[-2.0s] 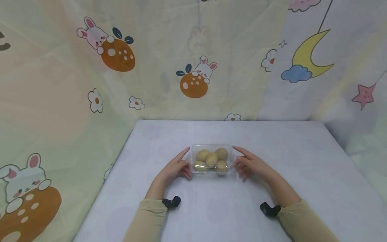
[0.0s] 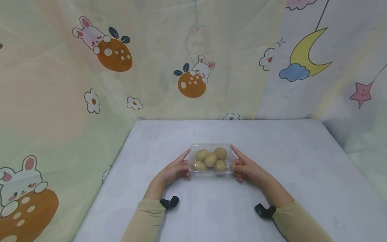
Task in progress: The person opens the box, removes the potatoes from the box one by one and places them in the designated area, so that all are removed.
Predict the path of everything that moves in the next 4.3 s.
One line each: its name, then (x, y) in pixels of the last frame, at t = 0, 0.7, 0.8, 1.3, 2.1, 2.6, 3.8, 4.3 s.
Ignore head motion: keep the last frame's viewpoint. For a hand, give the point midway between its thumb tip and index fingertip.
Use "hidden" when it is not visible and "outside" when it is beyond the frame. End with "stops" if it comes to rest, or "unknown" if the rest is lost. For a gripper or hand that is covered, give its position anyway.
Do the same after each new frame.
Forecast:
right hand: (233, 157) (233, 157) (234, 157) (234, 158) (233, 158) (233, 158) (232, 154) (232, 145)

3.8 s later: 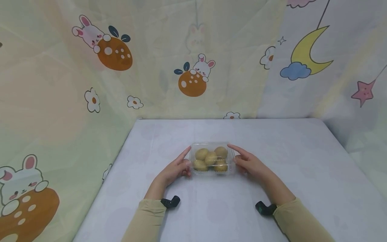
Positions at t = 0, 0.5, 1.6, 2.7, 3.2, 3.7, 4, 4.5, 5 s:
right hand: (232, 153) (233, 144) (229, 129) (230, 130) (229, 136) (230, 136) (230, 136) (234, 134) (226, 138)

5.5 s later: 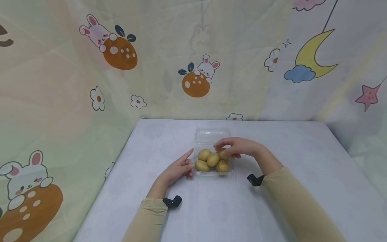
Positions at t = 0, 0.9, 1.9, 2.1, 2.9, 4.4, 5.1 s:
small yellow potato: (213, 159) (213, 159) (213, 160) (213, 160) (213, 157) (242, 147) (244, 149)
right hand: (220, 152) (216, 157) (215, 159) (215, 159) (216, 156) (246, 146) (247, 148)

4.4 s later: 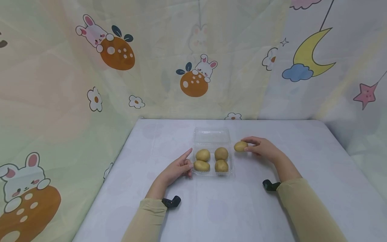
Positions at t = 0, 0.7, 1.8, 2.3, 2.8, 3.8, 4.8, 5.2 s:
right hand: (244, 145) (246, 147) (246, 148) (247, 149) (247, 148) (237, 145) (220, 158) (222, 161)

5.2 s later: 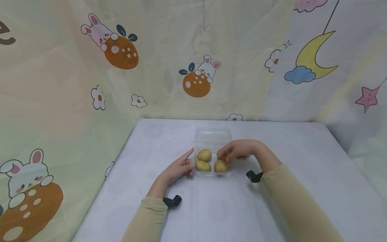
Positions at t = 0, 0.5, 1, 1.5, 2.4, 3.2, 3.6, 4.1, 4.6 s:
small yellow potato: (221, 166) (218, 165) (217, 166) (218, 166) (218, 165) (220, 161) (224, 156) (235, 149) (249, 146)
right hand: (224, 161) (220, 164) (218, 166) (219, 167) (218, 165) (220, 161) (225, 156) (237, 149) (251, 146)

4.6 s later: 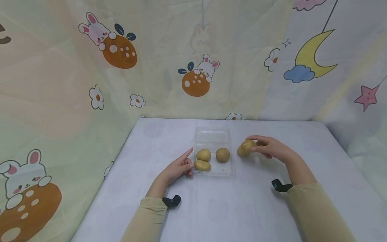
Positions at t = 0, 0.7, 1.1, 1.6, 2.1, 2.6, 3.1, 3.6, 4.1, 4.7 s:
small yellow potato: (249, 146) (260, 147) (259, 149) stops
right hand: (251, 145) (262, 146) (261, 147) (261, 148) (261, 148) (261, 148) (262, 148) (263, 148) stops

